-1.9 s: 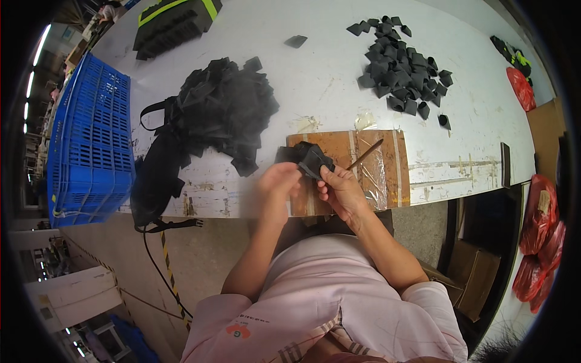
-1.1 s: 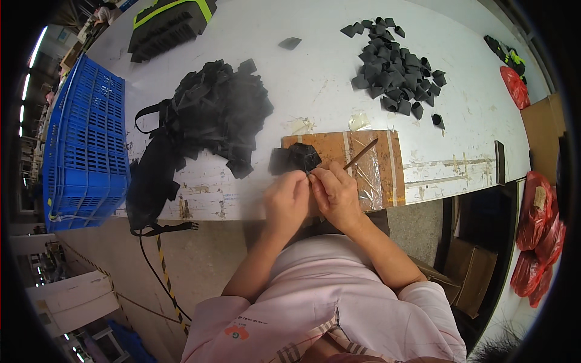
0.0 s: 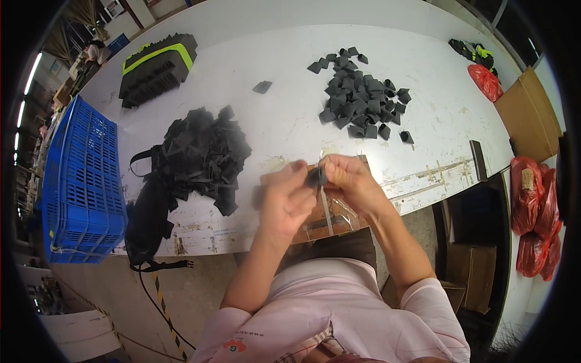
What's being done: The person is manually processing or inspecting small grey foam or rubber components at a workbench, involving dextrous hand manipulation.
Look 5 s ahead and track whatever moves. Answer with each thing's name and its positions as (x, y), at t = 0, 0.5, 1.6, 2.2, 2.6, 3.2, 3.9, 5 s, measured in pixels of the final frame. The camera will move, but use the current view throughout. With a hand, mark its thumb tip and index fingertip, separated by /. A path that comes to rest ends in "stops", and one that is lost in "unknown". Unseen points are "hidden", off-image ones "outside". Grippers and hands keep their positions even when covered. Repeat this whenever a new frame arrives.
small dark grey fabric piece: (315, 178) (312, 176) (318, 177) (314, 175) (309, 177) (337, 144) (394, 158) (394, 158)
left hand: (298, 169)/(304, 164) (301, 169)/(304, 160) (306, 173)/(310, 163) (307, 174)/(309, 166) (295, 173)/(296, 168) (283, 177)/(284, 176) (284, 220)/(287, 214) (291, 204)/(287, 200)
right hand: (326, 159)/(326, 176) (321, 166)/(322, 182) (327, 183)/(328, 176) (321, 180)/(325, 173) (318, 182)/(326, 176) (347, 144)/(343, 155) (290, 203)/(291, 212) (304, 209)/(304, 203)

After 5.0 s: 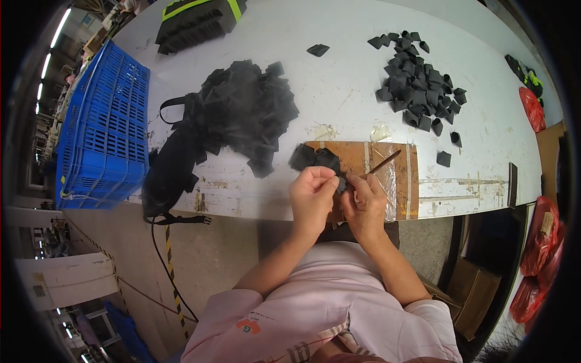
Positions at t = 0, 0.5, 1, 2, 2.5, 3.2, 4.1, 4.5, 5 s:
small dark grey fabric piece: (340, 183) (372, 187) (380, 160) (379, 157) (379, 159) hidden hidden hidden hidden
small dark grey fabric piece: hidden hidden hidden hidden hidden (322, 158) (337, 186) (331, 190) (346, 182)
left hand: (334, 179)/(331, 174) (354, 175)/(357, 161) (369, 151)/(366, 128) (374, 154)/(375, 143) (374, 157)/(375, 152) (319, 171)/(318, 162) (328, 189)/(330, 186) (328, 188)/(329, 186) (336, 184)/(333, 174)
right hand: (347, 188)/(348, 182) (386, 174)/(381, 193) (391, 147)/(386, 158) (384, 163)/(390, 157) (380, 166)/(388, 163) (349, 195)/(348, 203) (339, 176)/(332, 180) (331, 187)/(335, 188) (353, 187)/(353, 181)

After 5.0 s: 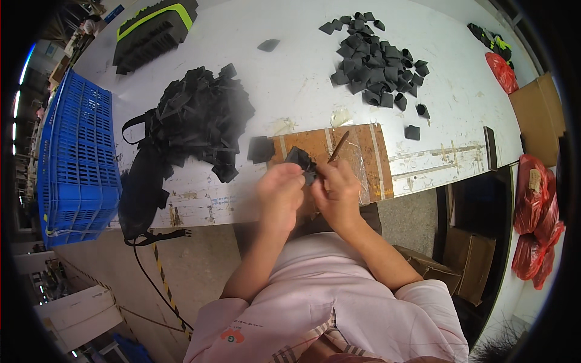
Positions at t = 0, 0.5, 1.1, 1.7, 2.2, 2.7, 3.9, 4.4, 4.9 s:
small dark grey fabric piece: (310, 173) (339, 156) (329, 143) (340, 143) (336, 142) (341, 140) (322, 153) hidden hidden
small dark grey fabric piece: (297, 158) hidden hidden hidden hidden hidden hidden (300, 162) (312, 183)
left hand: (300, 177)/(295, 168) (318, 146)/(322, 128) (308, 129)/(320, 119) (330, 141)/(328, 131) (320, 134)/(326, 118) (326, 132)/(330, 121) (306, 152)/(306, 154) (294, 167)/(286, 156) (300, 191)/(293, 172)
right hand: (317, 177)/(317, 171) (358, 137)/(352, 159) (336, 123)/(335, 146) (347, 134)/(352, 130) (336, 150)/(344, 145) (336, 156)/(344, 137) (339, 157)/(339, 148) (349, 164)/(347, 177) (319, 182)/(314, 184)

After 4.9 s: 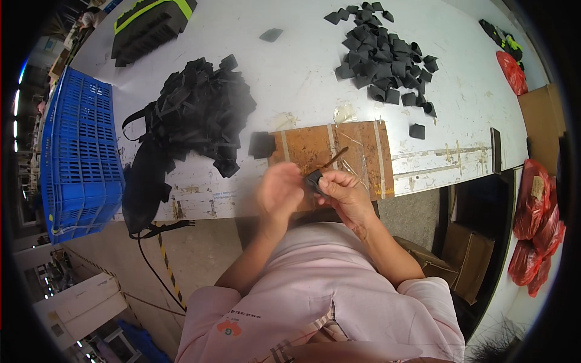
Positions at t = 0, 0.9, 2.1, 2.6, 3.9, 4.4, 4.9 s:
small dark grey fabric piece: (314, 181) (312, 185) (336, 149) (345, 158) (328, 151) (325, 148) (321, 150)
left hand: (302, 190)/(295, 171) (308, 191)/(310, 190) (316, 150)/(321, 134) (341, 159)/(343, 139) (301, 147)/(306, 145) (298, 146)/(300, 150) (293, 146)/(294, 155)
right hand: (322, 181)/(316, 183) (325, 181)/(333, 176) (351, 130)/(351, 150) (347, 171)/(357, 143) (346, 153)/(347, 145) (339, 158)/(347, 148) (339, 159)/(346, 147)

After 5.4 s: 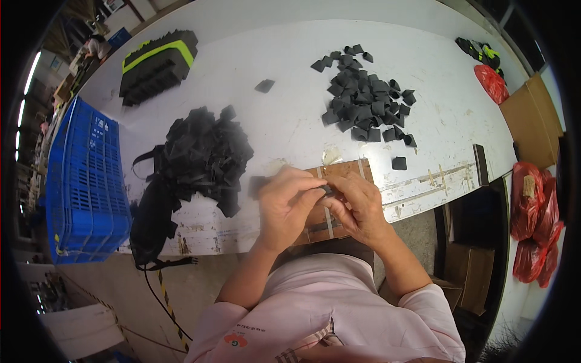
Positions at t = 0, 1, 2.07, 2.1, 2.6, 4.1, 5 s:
small dark grey fabric piece: hidden (281, 205) (296, 209) (296, 208) (330, 204) (319, 194) (320, 186)
small dark grey fabric piece: (258, 187) (286, 190) (282, 193) (282, 193) hidden hidden hidden
left hand: (322, 188)/(322, 180) (273, 213)/(274, 207) (284, 216)/(280, 208) (285, 219)/(282, 208) (308, 199)/(309, 179) (308, 194)/(306, 190) (303, 188)/(299, 179)
right hand: (330, 197)/(331, 187) (288, 197)/(283, 207) (299, 214)/(300, 209) (300, 216)/(303, 210) (339, 184)/(340, 199) (325, 198)/(333, 193) (335, 191)/(341, 186)

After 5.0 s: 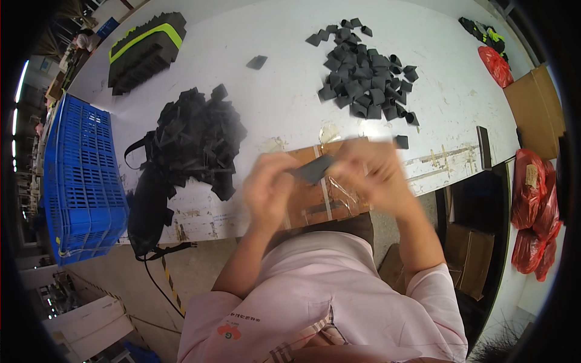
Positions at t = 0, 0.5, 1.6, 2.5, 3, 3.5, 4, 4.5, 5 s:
small dark grey fabric piece: hidden (289, 177) (311, 184) (336, 187) (316, 173) (312, 178) (314, 179) (302, 169) (307, 176)
left hand: (297, 172)/(292, 162) (287, 185)/(287, 185) (307, 199)/(305, 196) (281, 174)/(282, 160) (289, 164)/(295, 157) (295, 172)/(299, 160) (305, 170)/(302, 166) (273, 153)/(280, 158) (281, 173)/(282, 174)
right hand: (330, 176)/(337, 170) (296, 199)/(296, 204) (315, 198)/(317, 191) (347, 165)/(338, 182) (330, 148)/(324, 169) (319, 157)/(321, 175) (307, 199)/(323, 170) (315, 185)/(320, 161) (324, 183)/(328, 174)

